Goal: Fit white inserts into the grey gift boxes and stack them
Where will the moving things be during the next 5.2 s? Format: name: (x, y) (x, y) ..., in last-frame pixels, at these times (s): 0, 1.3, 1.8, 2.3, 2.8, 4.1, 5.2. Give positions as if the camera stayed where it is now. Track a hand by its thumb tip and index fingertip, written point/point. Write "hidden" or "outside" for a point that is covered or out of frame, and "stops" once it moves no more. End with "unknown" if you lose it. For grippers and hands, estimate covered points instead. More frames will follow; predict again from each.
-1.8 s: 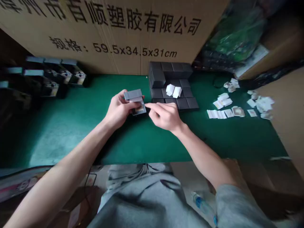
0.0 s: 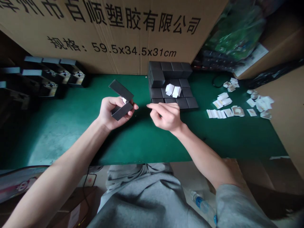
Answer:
grey hinged gift box: (122, 102) (130, 94) (135, 97) (133, 99) (135, 100) (140, 104) (139, 103)
left hand: (127, 105)/(127, 103) (139, 95)/(141, 94) (139, 96)/(139, 93) (140, 98)/(139, 95) (143, 100)/(140, 94) (146, 104)/(144, 98) (144, 102)/(143, 99)
right hand: (155, 107)/(147, 109) (154, 106)/(147, 107) (155, 106)/(147, 107) (153, 107)/(146, 108) (153, 108)/(144, 108) (145, 110)/(147, 116) (138, 118)/(139, 116)

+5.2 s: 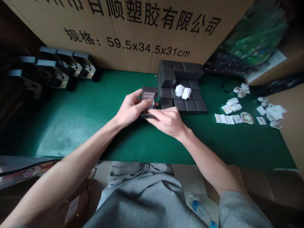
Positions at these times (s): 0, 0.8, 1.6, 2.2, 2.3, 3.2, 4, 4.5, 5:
grey hinged gift box: (149, 101) (149, 101) (148, 101) (147, 96) (147, 96) (142, 97) (142, 99) (143, 99) (141, 96)
left hand: (155, 100)/(153, 97) (155, 99)/(153, 97) (153, 98)/(152, 96) (152, 100)/(150, 88) (152, 101)/(150, 89) (150, 103)/(147, 87) (149, 106)/(146, 91) (150, 104)/(147, 91) (146, 104)/(147, 89)
right hand: (146, 116)/(147, 114) (146, 116)/(146, 112) (142, 121)/(143, 109) (179, 87)/(184, 78) (176, 89)/(182, 80) (177, 93)/(177, 86) stops

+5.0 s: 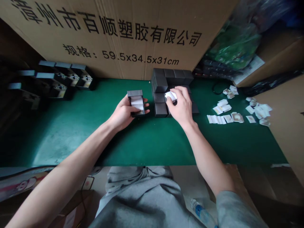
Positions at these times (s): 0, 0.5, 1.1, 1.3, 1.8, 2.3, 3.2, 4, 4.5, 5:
grey hinged gift box: (136, 103) (136, 103) (137, 104) (136, 102) (137, 102) (141, 100) (142, 101) (141, 98) (140, 102) (141, 102)
white padded insert: (171, 96) (170, 96) (170, 96) (170, 96) (162, 98) (148, 107) (146, 109) (140, 105) (140, 108) (140, 108)
left hand: (141, 110)/(141, 96) (141, 110)/(141, 96) (141, 111)/(142, 96) (140, 109)/(140, 95) (127, 87)/(141, 93) (137, 92)/(140, 92) (143, 99)/(147, 91) (140, 97)/(144, 98) (144, 100)/(147, 93) (145, 101)/(145, 100)
right hand: (169, 98)/(169, 92) (169, 98)/(169, 92) (169, 98)/(168, 92) (169, 98)/(169, 91) (161, 102)/(159, 95) (151, 112)/(144, 107) (148, 114)/(139, 107) (150, 112)/(139, 109) (147, 111)/(145, 110) (146, 111)/(145, 111)

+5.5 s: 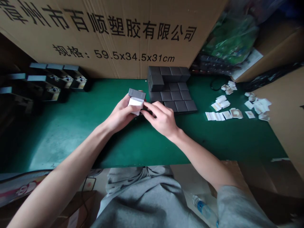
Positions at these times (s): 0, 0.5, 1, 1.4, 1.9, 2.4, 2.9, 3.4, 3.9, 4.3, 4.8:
grey hinged gift box: (136, 101) (138, 100) (138, 101) (141, 103) (143, 104) (143, 105) (144, 107) (142, 108) (139, 106) stops
white padded insert: (135, 106) (136, 106) (136, 105) (139, 107) (141, 107) (143, 109) (142, 112) (140, 113) (138, 111) stops
left hand: (141, 106)/(143, 93) (144, 117)/(141, 87) (140, 116)/(141, 88) (137, 108)/(142, 90) (139, 101)/(143, 91) (142, 105)/(144, 92) (144, 106)/(146, 95) (141, 105)/(145, 96) (136, 104)/(143, 94) (135, 102)/(141, 94) (143, 107)/(144, 96)
right hand: (143, 110)/(142, 105) (145, 109)/(143, 104) (148, 109)/(143, 103) (142, 113)/(141, 102) (144, 113)/(143, 103) (144, 114)/(143, 106) (143, 116)/(144, 107) (140, 119)/(143, 110) (141, 115)/(141, 106) (139, 114)/(144, 107) (138, 118)/(143, 113)

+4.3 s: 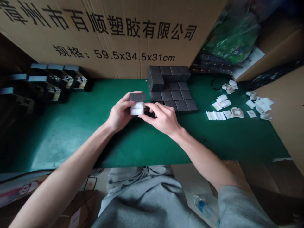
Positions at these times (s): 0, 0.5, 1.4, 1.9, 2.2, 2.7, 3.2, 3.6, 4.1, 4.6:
grey hinged gift box: (137, 104) (138, 106) (135, 105) (134, 103) (136, 105) (136, 104) (134, 103) (136, 102) (135, 101) (132, 98)
white padded insert: (137, 109) (137, 111) (136, 111) (135, 110) (136, 111) (136, 111) (135, 109) (136, 108) (136, 106) (134, 103)
left hand: (136, 101)/(142, 93) (143, 106)/(144, 96) (143, 106)/(144, 96) (143, 105)/(144, 95) (144, 107)/(143, 97) stops
right hand: (140, 114)/(144, 107) (138, 118)/(144, 113) (143, 113)/(142, 110) (144, 113)/(142, 113) (143, 114)/(142, 113) (143, 114)/(143, 114) (140, 116)/(142, 118) (144, 113)/(144, 116) (144, 112)/(144, 114) (146, 112)/(144, 114)

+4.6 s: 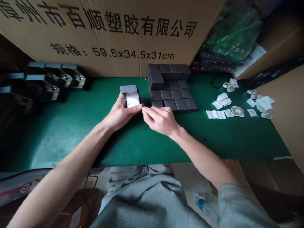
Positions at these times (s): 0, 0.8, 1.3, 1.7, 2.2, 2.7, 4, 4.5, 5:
white padded insert: (133, 102) (130, 103) (130, 103) (131, 104) (130, 103) (129, 103) (131, 104) (131, 102) (130, 107)
left hand: (144, 105)/(136, 95) (139, 99)/(134, 97) (139, 96)/(136, 96) (138, 97)/(135, 97) (139, 96)/(135, 97) (141, 100)/(134, 98) (139, 98)/(135, 94) (126, 84)/(136, 91) (122, 82)/(137, 96)

